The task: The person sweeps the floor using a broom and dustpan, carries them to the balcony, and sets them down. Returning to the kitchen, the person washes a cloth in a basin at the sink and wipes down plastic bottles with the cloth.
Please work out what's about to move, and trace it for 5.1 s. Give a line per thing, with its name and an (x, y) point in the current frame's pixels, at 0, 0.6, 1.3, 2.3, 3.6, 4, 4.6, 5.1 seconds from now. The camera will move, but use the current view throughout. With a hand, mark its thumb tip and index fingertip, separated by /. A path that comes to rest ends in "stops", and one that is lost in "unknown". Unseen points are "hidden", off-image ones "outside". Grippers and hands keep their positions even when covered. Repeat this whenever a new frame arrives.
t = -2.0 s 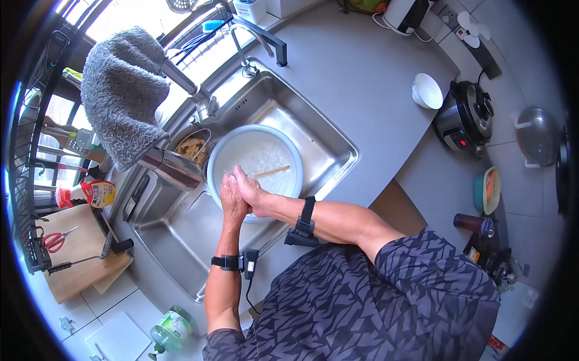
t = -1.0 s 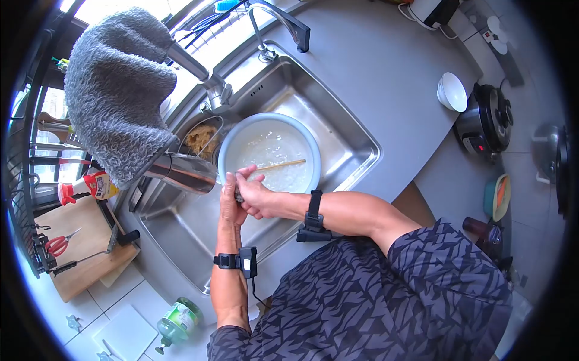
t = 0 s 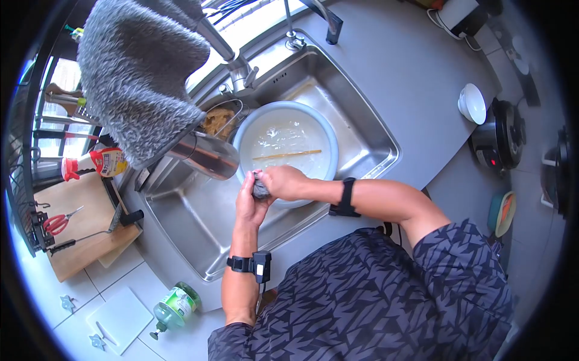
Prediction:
gray cloth: (261, 189) (315, 220) (391, 272) (425, 355) outside outside (461, 354) (473, 343)
left hand: (253, 176)/(261, 173) (302, 227)/(301, 208) (393, 260)/(395, 248) (440, 351)/(440, 348) (456, 337)/(458, 334) (463, 332)/(469, 327) (470, 334)/(479, 326) (471, 337)/(476, 333)
right hand: (263, 176)/(270, 184) (340, 217)/(332, 215) (405, 287)/(407, 263) (425, 348)/(432, 343) outside outside (463, 354)/(464, 350) (473, 343)/(474, 341)

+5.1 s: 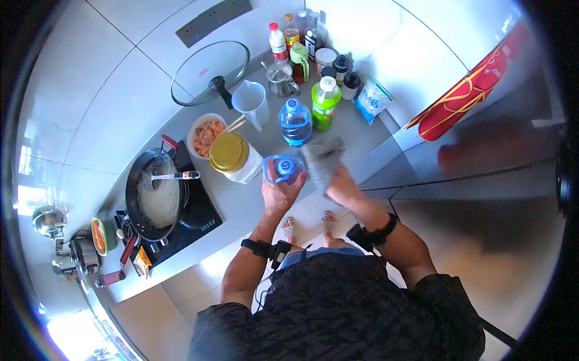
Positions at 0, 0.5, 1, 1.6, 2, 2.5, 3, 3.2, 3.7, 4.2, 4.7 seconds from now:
gray cloth: (322, 161) (278, 169) (283, 168) (289, 167) (313, 166) (335, 161) (323, 169) (334, 155) (314, 169) (304, 155) (322, 133)
clear blue-capped bottle of reddish beans: (284, 171) (271, 179) (274, 175) (279, 172) (291, 175) (293, 174) (295, 191) (293, 177) (284, 157) (273, 150) (273, 157)
left hand: (301, 173)/(283, 159) (297, 187)/(279, 165) (299, 186)/(278, 166) (300, 190)/(279, 157) (255, 180)/(276, 177) (252, 197)/(253, 177) (243, 202)/(285, 195) (240, 197)/(280, 187) (236, 194)/(264, 176) (237, 197)/(252, 169) (269, 215)/(225, 176)
right hand: (307, 172)/(304, 164) (278, 165)/(279, 160) (283, 162)/(279, 152) (284, 183)/(281, 161) (302, 161)/(298, 154) (322, 152)/(315, 131) (307, 156)/(300, 150) (317, 147)/(307, 137) (298, 163)/(294, 150) (288, 143)/(287, 133) (314, 109)/(305, 109)

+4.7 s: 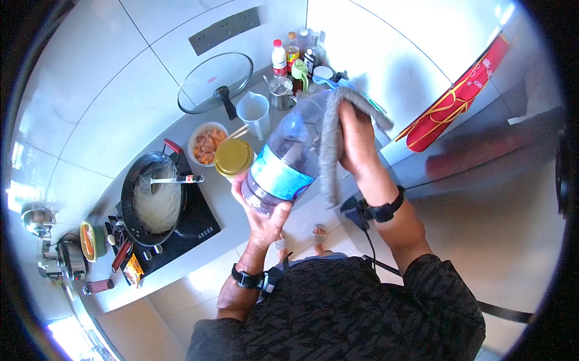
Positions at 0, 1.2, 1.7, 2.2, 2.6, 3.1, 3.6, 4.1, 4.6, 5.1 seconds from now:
gray cloth: (337, 131) (330, 124) (331, 151) (333, 119) (303, 152) (290, 158) (293, 168) (348, 93) (333, 164) (341, 156)
clear blue-capped bottle of reddish beans: (291, 153) (289, 158) (293, 176) (284, 162) (279, 144) (281, 134) (275, 132) (282, 172) (277, 183) (294, 194)
left hand: (289, 204)/(242, 171) (250, 193)/(263, 171) (252, 186)/(290, 184) (270, 202)/(247, 174) (290, 202)/(228, 181) (290, 193)/(227, 174) (240, 190)/(232, 162) (234, 199)/(251, 176) (235, 197)/(271, 188) (251, 197)/(285, 196)
right hand: (331, 111)/(322, 112) (318, 127)/(313, 116) (307, 177)/(298, 143) (322, 116)/(317, 109) (283, 167)/(289, 142) (276, 166)/(280, 143) (277, 185)/(279, 151) (336, 102)/(324, 103) (356, 139)/(320, 135) (312, 222)/(291, 166)

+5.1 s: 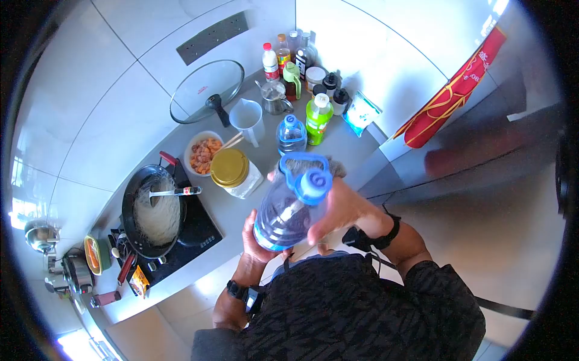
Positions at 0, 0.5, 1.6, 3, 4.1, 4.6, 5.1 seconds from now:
gray cloth: (333, 169) (333, 169) (289, 169) (330, 187) (328, 201) (325, 224) (321, 177)
clear blue-capped bottle of reddish beans: (289, 206) (270, 190) (273, 191) (294, 207) (297, 199) (306, 203) (286, 195)
left hand: (247, 209)/(282, 205) (245, 197)/(251, 191) (270, 188)/(268, 182) (292, 207)/(292, 198) (274, 197)/(272, 186) (300, 199)/(284, 182) (284, 183)/(279, 176)
right hand: (306, 238)/(283, 181) (264, 205)/(265, 183) (276, 182)/(268, 182) (303, 198)/(300, 204) (318, 187)/(306, 189) (312, 189)/(296, 203) (304, 194)/(298, 183)

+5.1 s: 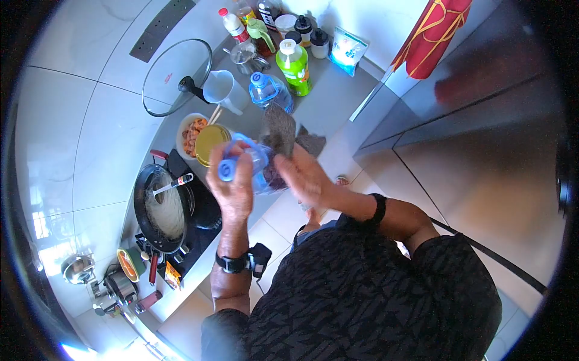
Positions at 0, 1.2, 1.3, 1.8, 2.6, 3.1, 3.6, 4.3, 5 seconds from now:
gray cloth: (286, 137) (307, 181) (307, 172) (300, 186) (289, 146) (270, 165) stops
clear blue-capped bottle of reddish beans: (252, 168) (247, 166) (246, 165) (233, 174) (220, 174) (219, 179) (303, 178) (268, 139) (320, 155)
left hand: (244, 155)/(240, 149) (203, 156)/(201, 156) (201, 156)/(201, 157) (191, 166)/(186, 163) (177, 174)/(171, 174) (198, 171)/(191, 173) (309, 175)/(296, 164) (284, 145)/(255, 124) (281, 180)/(269, 160)
right hand: (278, 160)/(273, 147) (289, 157)/(297, 172) (291, 154)/(297, 168) (276, 162)/(287, 178) (276, 165)/(280, 165) (246, 169)/(246, 153) (304, 190)/(299, 166) (272, 154)/(267, 132) (328, 151)/(341, 139)

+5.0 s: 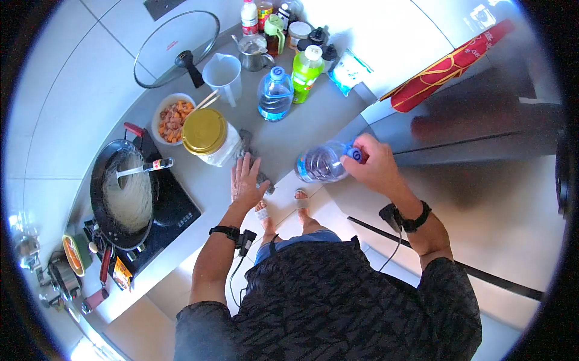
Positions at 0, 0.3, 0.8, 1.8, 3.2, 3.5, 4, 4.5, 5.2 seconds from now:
gray cloth: (252, 162) (252, 162) (252, 162) (252, 162) (252, 162) (252, 162) (270, 169) (249, 186) (261, 189)
clear blue-capped bottle of reddish beans: (327, 162) (332, 171) hidden hidden (338, 141) stops
green bottle with white cap: (307, 74) (307, 74) (307, 74) (307, 74) (301, 149) (210, 196) (198, 214) (246, 212) (275, 221)
left hand: (266, 183)/(258, 159) (266, 176)/(257, 154) (265, 173)/(255, 155) (264, 175)/(252, 158) (305, 178)/(276, 144) (219, 221)/(221, 179) (219, 240)/(207, 201) (271, 234)/(243, 196) (289, 247)/(271, 215)
right hand: (344, 160)/(354, 151) (340, 167)/(350, 164) (327, 144)/(330, 143) (315, 154)/(316, 155) (306, 167)/(316, 116) (271, 179)/(262, 161) (275, 164)/(267, 166) (245, 206)/(227, 181) (289, 191)/(260, 167)

